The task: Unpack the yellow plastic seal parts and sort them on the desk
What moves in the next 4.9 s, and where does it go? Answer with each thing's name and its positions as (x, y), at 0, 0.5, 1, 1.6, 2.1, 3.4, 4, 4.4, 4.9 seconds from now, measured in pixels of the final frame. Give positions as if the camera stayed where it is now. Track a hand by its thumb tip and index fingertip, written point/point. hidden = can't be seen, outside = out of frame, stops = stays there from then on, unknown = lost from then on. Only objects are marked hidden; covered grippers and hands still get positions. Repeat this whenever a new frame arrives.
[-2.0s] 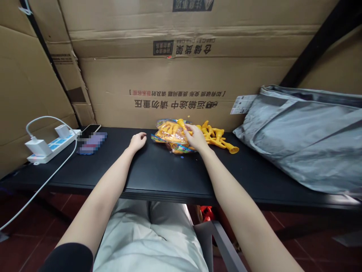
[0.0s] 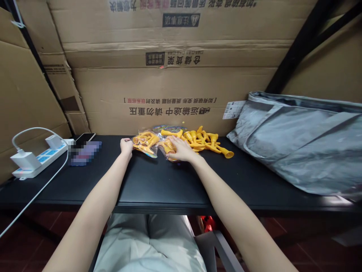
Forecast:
clear bag with colorful header: (145, 144) (148, 143) (145, 140) (149, 128) (148, 126) (151, 128) (158, 137) (158, 133) (157, 137)
clear bag with colorful header: (174, 150) (179, 150) (191, 152) stops
bunch of yellow plastic seal parts: (145, 141) (148, 143) (145, 140) (149, 134) (148, 132) (150, 148) stops
left hand: (134, 142)/(131, 138) (142, 142)/(136, 140) (139, 140)/(135, 136) (138, 118)/(134, 112) (138, 117)/(139, 120) (145, 130)/(142, 134) (147, 133)/(144, 140) (144, 130)/(141, 134) (142, 127)/(141, 136)
right hand: (167, 156)/(167, 138) (176, 156)/(174, 144) (156, 144)/(150, 140) (153, 114)/(156, 119) (152, 111)/(154, 116) (161, 131)/(161, 134) (168, 127)/(172, 133) (172, 125)/(173, 128) (173, 123)/(173, 130)

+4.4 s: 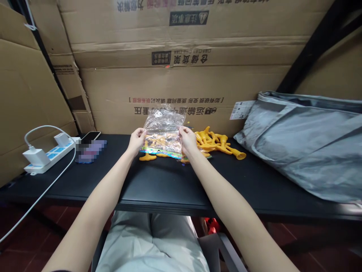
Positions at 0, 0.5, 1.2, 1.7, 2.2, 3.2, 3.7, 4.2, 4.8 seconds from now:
clear bag with colorful header: (163, 133) (162, 137) (159, 144) (161, 148) (159, 151) (158, 156) (159, 162) (167, 144) (160, 134)
left hand: (149, 130)/(146, 134) (147, 126)/(146, 136) (143, 127)/(142, 134) (143, 127)/(142, 134) (141, 131)/(138, 135) (137, 132)/(136, 136) (143, 140)/(142, 142) (155, 139)/(150, 146) (145, 132)/(143, 139)
right hand: (177, 125)/(178, 128) (178, 123)/(178, 130) (174, 127)/(176, 133) (174, 127)/(176, 132) (170, 129)/(174, 134) unknown

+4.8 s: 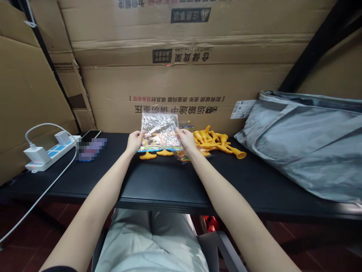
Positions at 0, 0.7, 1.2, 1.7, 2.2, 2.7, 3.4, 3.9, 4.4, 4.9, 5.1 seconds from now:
clear bag with colorful header: (160, 132) (170, 124) (158, 115) (118, 120) (110, 124) (106, 124) stops
bunch of yellow plastic seal parts: (156, 147) (156, 147) (156, 147) (156, 147) (156, 147) (156, 147) (156, 147) (152, 142) (148, 141) stops
left hand: (146, 130)/(143, 138) (162, 144)/(161, 130) (145, 135)/(157, 127) (114, 136)/(120, 134) (117, 136)/(110, 137) (118, 138)/(118, 136) (128, 137)/(124, 135) (169, 151)/(171, 146) (164, 148)/(166, 142) (173, 158)/(178, 147) (175, 161)/(180, 147)
right hand: (175, 126)/(179, 133) (184, 123)/(182, 128) (178, 124)/(177, 123) (174, 131)/(173, 130) (172, 132)/(170, 132) (177, 134)/(173, 132) (177, 153)/(179, 148) (180, 149)/(180, 147) (192, 143)/(195, 149) (189, 143)/(194, 148) (189, 140)/(191, 141)

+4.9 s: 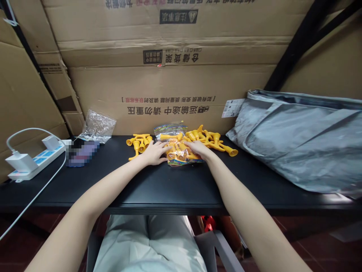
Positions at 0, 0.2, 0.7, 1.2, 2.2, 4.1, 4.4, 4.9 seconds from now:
clear bag with colorful header: (181, 151) (180, 150) (172, 139) (159, 129) (158, 115) (154, 132) stops
bunch of yellow plastic seal parts: (180, 150) (179, 149) (170, 139) (159, 134) (159, 142) stops
left hand: (167, 159)/(172, 148) (169, 162)/(174, 147) (163, 135)/(163, 137) (150, 119)/(150, 123) (141, 121)/(149, 113) (136, 130)/(134, 136) stops
right hand: (183, 143)/(188, 147) (183, 140)/(184, 141) (175, 130)/(177, 133) (164, 120)/(164, 121) (174, 112)/(172, 108) (172, 128)/(174, 132) (170, 128)/(171, 135) (168, 127)/(169, 132)

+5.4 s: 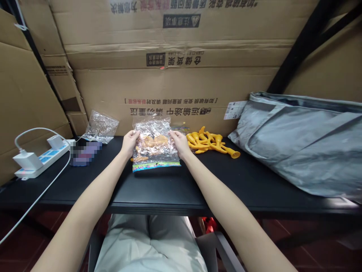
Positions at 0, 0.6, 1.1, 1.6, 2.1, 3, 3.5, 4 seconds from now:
clear bag with colorful header: (154, 143) (156, 146) (157, 149) (158, 152) (157, 154) (160, 155) (155, 148) (167, 133)
left hand: (141, 129)/(137, 136) (140, 130)/(139, 136) (140, 128)/(140, 138) (142, 132)/(141, 138) (139, 134)/(138, 137) (143, 130)/(142, 139) (135, 130)/(135, 138) (164, 155)/(165, 138)
right hand: (168, 132)/(168, 136) (169, 131)/(171, 134) (172, 129)/(174, 135) (173, 128)/(172, 135) (172, 133)/(174, 137) (176, 126)/(174, 133) (169, 132)/(172, 138) (182, 125)/(182, 131)

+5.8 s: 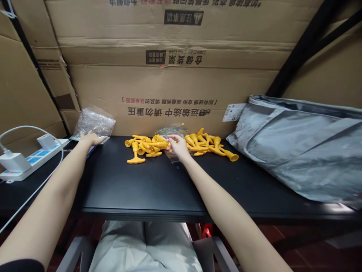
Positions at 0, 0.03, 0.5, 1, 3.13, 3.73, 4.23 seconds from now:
bunch of yellow plastic seal parts: (139, 147) (139, 147) (139, 147) (139, 147) (124, 145) stops
bunch of yellow plastic seal parts: (158, 144) (158, 144) (158, 144) (158, 144) (142, 141) stops
small clear plastic bag: (174, 155) (174, 155) (174, 155) (175, 153) hidden (175, 138) (176, 137)
right hand: (168, 139)/(168, 137) (168, 139)/(168, 137) (174, 137)/(172, 135) (176, 151)/(180, 145) unknown

